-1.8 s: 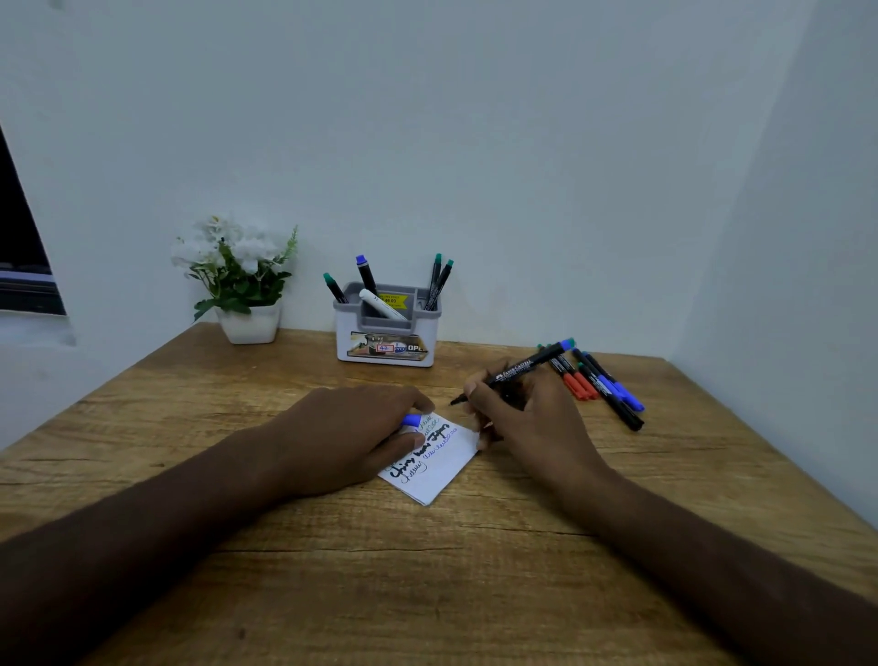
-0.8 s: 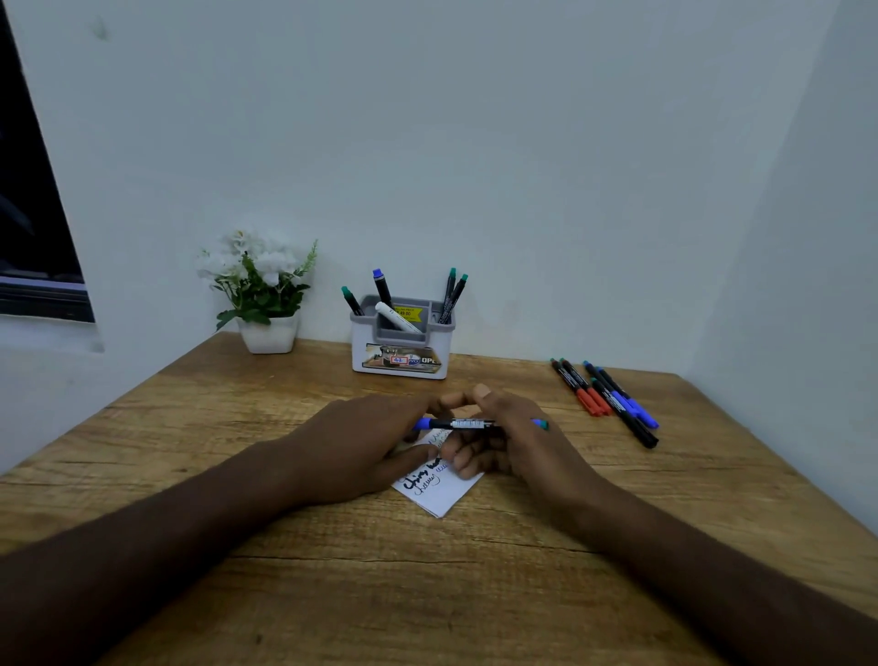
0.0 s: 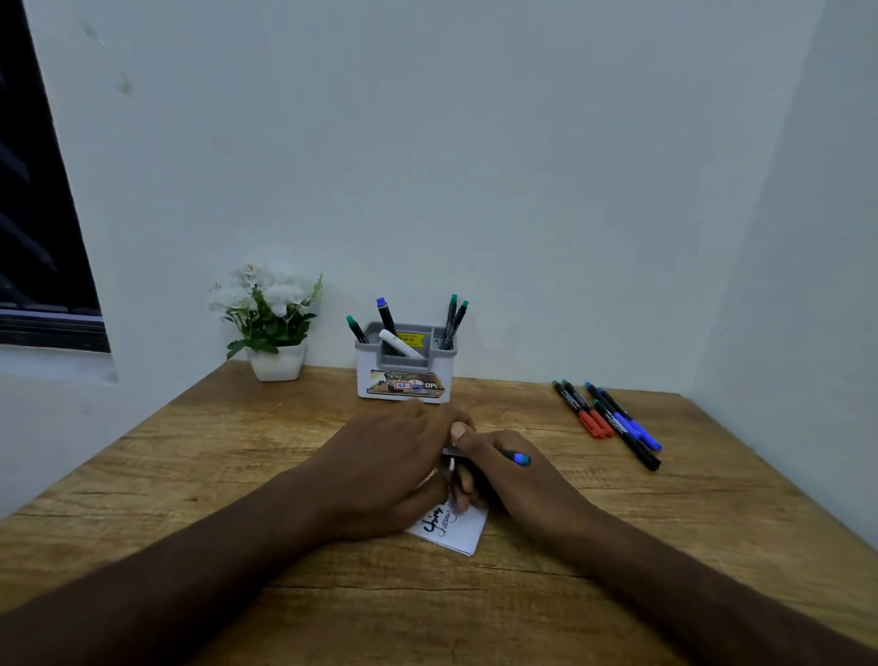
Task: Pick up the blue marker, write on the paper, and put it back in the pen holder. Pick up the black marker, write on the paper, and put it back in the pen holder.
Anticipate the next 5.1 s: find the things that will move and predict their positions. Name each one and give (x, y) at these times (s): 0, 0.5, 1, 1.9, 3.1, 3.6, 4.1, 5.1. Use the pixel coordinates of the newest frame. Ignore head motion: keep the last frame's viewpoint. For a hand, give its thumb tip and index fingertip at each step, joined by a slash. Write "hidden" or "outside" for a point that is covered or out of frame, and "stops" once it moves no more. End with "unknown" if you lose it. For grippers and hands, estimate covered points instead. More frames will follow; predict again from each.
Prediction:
blue marker with black barrel: (469, 455) (372, 269) (371, 296) (365, 331) stops
black marker: (630, 438) (630, 438) (630, 438) hidden (533, 432) (515, 421) (495, 428) (518, 437)
red marker with black barrel: (576, 409) (576, 409) (576, 409) (577, 407) (484, 408) stops
red marker with black barrel: (587, 408) (587, 408) (587, 408) (583, 403) (492, 406) stops
blue marker with black barrel: (616, 415) (616, 415) (616, 415) (604, 398) (507, 406) stops
blue marker with black barrel: (631, 419) (631, 419) (631, 419) (614, 402) (518, 407) stops
small white paper with handwriting: (451, 518) (451, 518) (451, 518) (466, 494) (460, 488) stops
blue marker cap: (411, 406) (372, 315) (374, 330) hidden hidden hidden hidden hidden
black marker cap: (648, 457) (648, 457) (648, 457) hidden hidden (475, 457) (433, 443) (423, 455)
red marker cap: (590, 426) (590, 426) (590, 426) (589, 424) (494, 423) stops
left hand: (459, 466)/(474, 426) (378, 287)/(366, 253) (374, 292)/(364, 281) (444, 487)/(470, 464) (447, 484)/(467, 455) (462, 468)/(470, 443) (437, 449)/(432, 460) (442, 494)/(432, 485)
right hand: (456, 422)/(463, 495) (431, 456)/(445, 494) (432, 468)/(444, 495) (562, 417)/(586, 390) (544, 444)/(552, 437) (489, 428)/(490, 427) (485, 423)/(453, 436) (475, 472)/(477, 477)

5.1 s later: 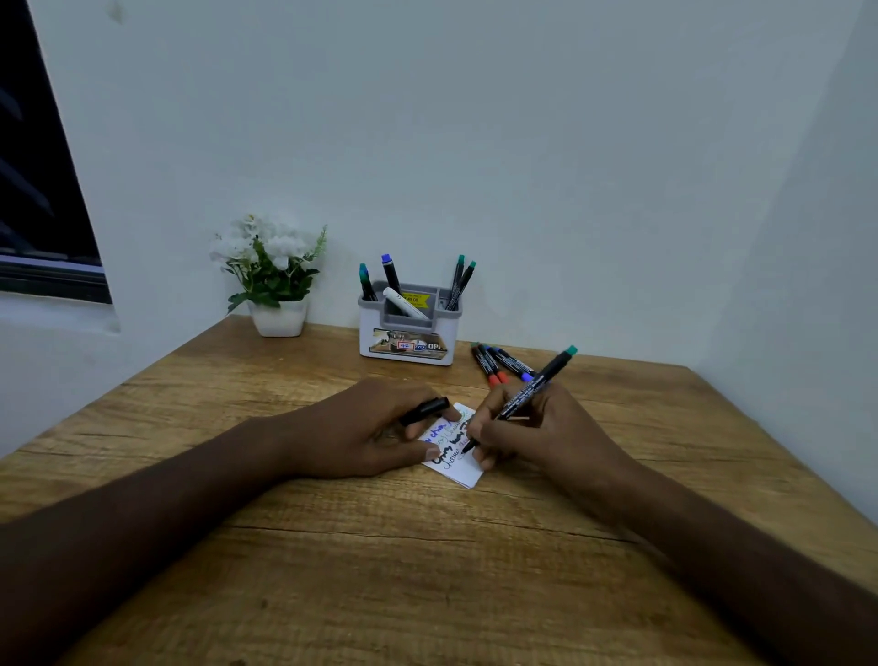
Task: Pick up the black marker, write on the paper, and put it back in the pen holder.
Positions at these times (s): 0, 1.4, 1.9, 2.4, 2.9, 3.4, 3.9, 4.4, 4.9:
black marker: (521, 397) (522, 409) (526, 408) (525, 405) (539, 384) (528, 406) (532, 401) stops
left hand: (442, 450)/(432, 440) (438, 449)/(436, 427) (438, 448)/(440, 425) (442, 447)/(460, 414) (442, 449)/(442, 427) (440, 450)/(432, 435) (441, 452)/(429, 436) (441, 450)/(433, 436) (442, 447)/(445, 426)
right hand: (476, 429)/(477, 435) (475, 447)/(479, 447) (480, 441)/(481, 442) (483, 435)/(482, 436) (491, 406)/(496, 404) (487, 431)/(491, 431) (493, 429)/(494, 431) (495, 424)/(498, 429) (497, 419)/(500, 426)

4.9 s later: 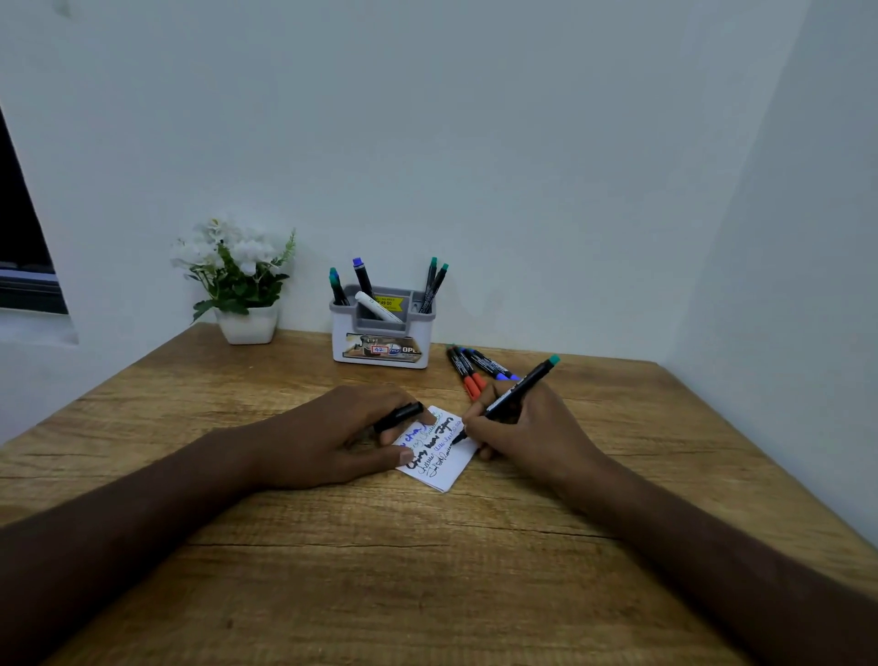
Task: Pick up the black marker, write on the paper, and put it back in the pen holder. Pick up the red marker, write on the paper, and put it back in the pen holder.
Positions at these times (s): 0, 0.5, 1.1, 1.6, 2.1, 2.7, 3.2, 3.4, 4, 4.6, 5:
black marker: (508, 398) (520, 388) (467, 408) (462, 395) (412, 244) (401, 267) (411, 279) stops
red marker with black barrel: (464, 375) (464, 375) (464, 375) (464, 375) (464, 375) (464, 375) (464, 375) (464, 375) (494, 397) (495, 362) (484, 383)
black marker cap: (399, 416) (413, 415) (416, 417) (408, 351) (400, 293) hidden hidden hidden hidden hidden hidden
red marker cap: (472, 389) (472, 389) (472, 389) (472, 389) (472, 389) (472, 389) (472, 389) (472, 389) (508, 404) (453, 393) (439, 395)
left hand: (416, 452)/(419, 431) (410, 414)/(435, 409) (416, 420)/(429, 422) (437, 410)/(438, 407) (418, 272)/(411, 278) (408, 242)/(391, 247) (438, 427)/(456, 415) (453, 436)/(467, 417) (432, 433)/(451, 403) (449, 412)/(453, 417) (434, 394)/(442, 404)
right hand: (471, 422)/(474, 428) (483, 395)/(472, 395) (433, 416)/(435, 406) (432, 399)/(439, 396) (418, 418)/(429, 406) (425, 425)/(427, 422) (470, 395)/(467, 389) (480, 399)/(473, 371) (479, 408)/(490, 400) (481, 356)/(477, 370) (468, 381)/(443, 382)

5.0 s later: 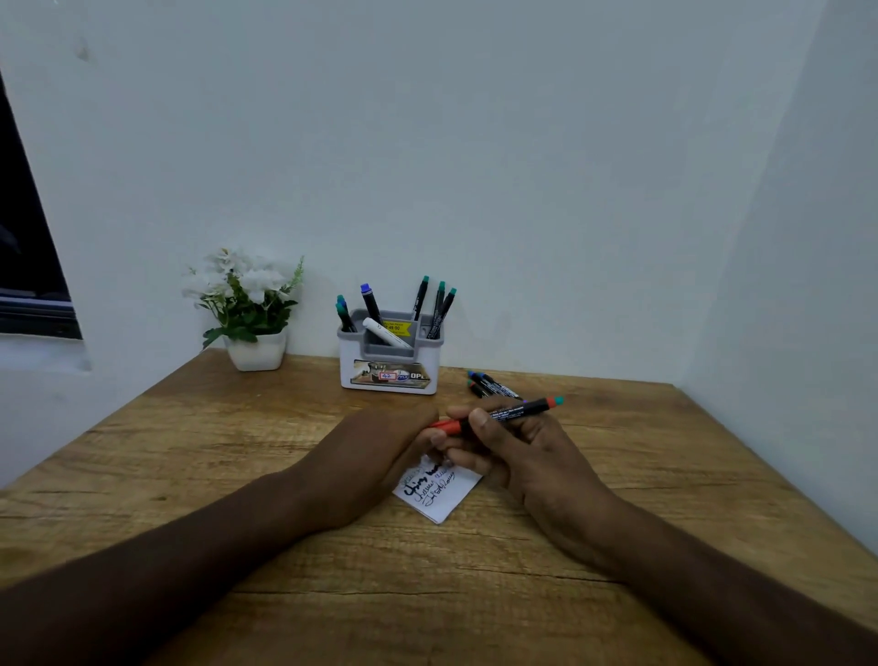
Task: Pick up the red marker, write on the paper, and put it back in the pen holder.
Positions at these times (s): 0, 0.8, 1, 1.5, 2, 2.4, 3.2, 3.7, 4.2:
red marker with black barrel: (494, 416) (526, 399) (520, 408) (497, 412) (494, 413) (500, 409) (506, 405) (528, 391) (503, 441)
red marker cap: (447, 428) (417, 417) (423, 419) (421, 425) stops
left hand: (442, 428)/(451, 436) (433, 435)/(440, 435) (446, 494)/(432, 443) (445, 496)/(430, 449) (446, 495)/(430, 450) (446, 494)/(428, 452) (449, 498)/(426, 457) (445, 491)/(440, 450) (442, 477)/(439, 441)
right hand: (477, 414)/(452, 415) (523, 372)/(492, 399) (480, 435)/(482, 424) (469, 432)/(463, 441) (467, 436)/(464, 444) (473, 431)/(470, 437) (479, 427)/(476, 433) (495, 408)/(490, 412) (468, 472)/(460, 475)

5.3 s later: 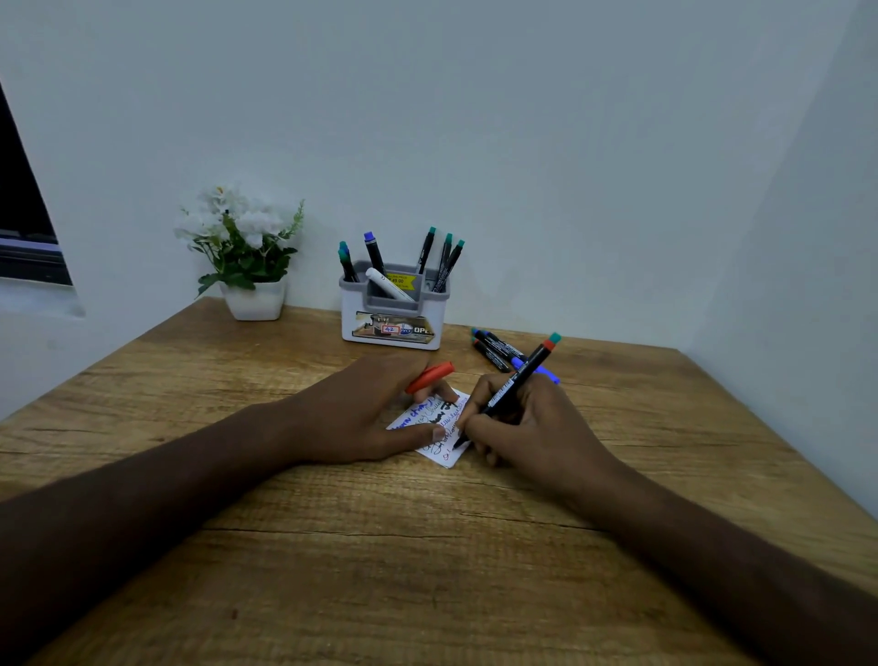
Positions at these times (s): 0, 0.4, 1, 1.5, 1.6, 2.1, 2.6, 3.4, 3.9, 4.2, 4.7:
red marker with black barrel: (510, 389) (511, 387) (513, 383) (516, 382) (517, 381) (547, 360) (537, 356) (492, 375) (423, 254) (382, 195) (383, 250)
red marker cap: (429, 378) (430, 377) (431, 377) (431, 378) (429, 378) (436, 379) (438, 379) (443, 388) (407, 298) (399, 228) hidden
left hand: (447, 429)/(451, 390) (448, 429)/(448, 392) (446, 429)/(452, 390) (445, 431)/(444, 392) (446, 431)/(445, 393) (439, 387)/(446, 395) (436, 383)/(453, 400) (448, 393)/(443, 401) (426, 278)/(419, 266) (396, 205)/(378, 205) (387, 210)/(376, 212)
right hand: (469, 422)/(470, 430) (469, 417)/(470, 423) (474, 418)/(473, 421) (477, 411)/(476, 414) (479, 408)/(477, 415) (506, 375)/(499, 368) (510, 361)/(509, 355) (458, 378)/(464, 383) (440, 426)/(447, 383) (444, 427)/(447, 390) (443, 429)/(443, 403)

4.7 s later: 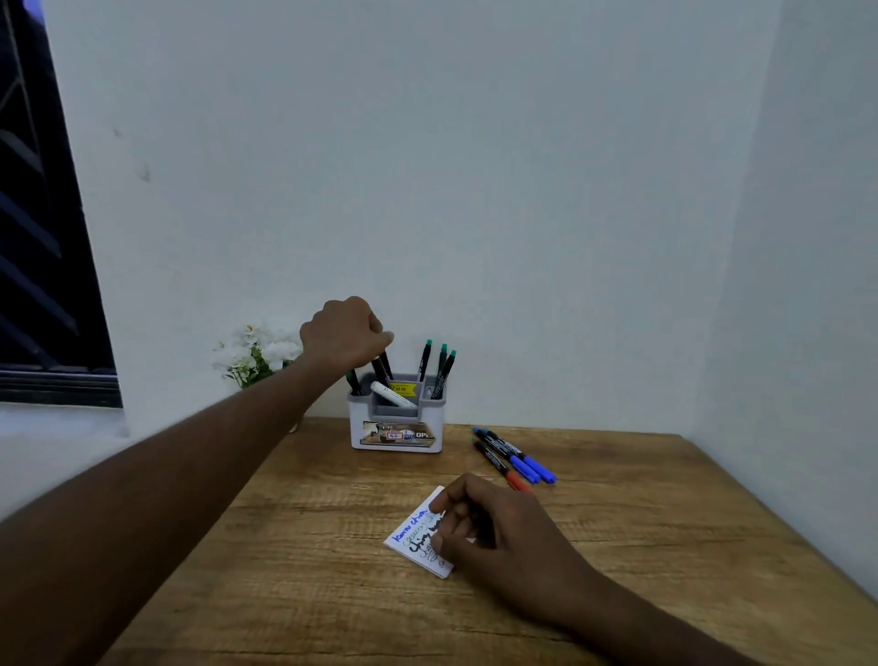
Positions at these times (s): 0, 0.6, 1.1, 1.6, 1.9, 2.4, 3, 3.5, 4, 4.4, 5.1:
red marker with black barrel: (502, 467) (502, 467) (509, 440) (476, 475) (506, 443) (507, 467) (510, 488) (506, 488) (510, 486) (513, 483) (515, 482)
small white paper with handwriting: (429, 533) (449, 532) (444, 537) (434, 543) (434, 543) (429, 541) stops
red marker cap: (519, 482) (519, 482) (477, 488) (434, 495) (429, 496) (422, 499) stops
left hand: (386, 332)/(378, 333) (443, 526)/(461, 493) (441, 525)/(459, 478) (435, 497)/(438, 520) (428, 497)/(431, 529) (443, 560)/(422, 535) (446, 574)/(422, 531) stops
right hand: (436, 538)/(435, 512) (515, 486)/(509, 479) (508, 457)/(507, 460) (461, 475)/(442, 479) (504, 429)/(467, 444) (467, 497)/(469, 494) (469, 521)/(472, 530) (465, 526)/(464, 528) (470, 519)/(473, 528) (477, 512)/(478, 523) (481, 504)/(480, 521)

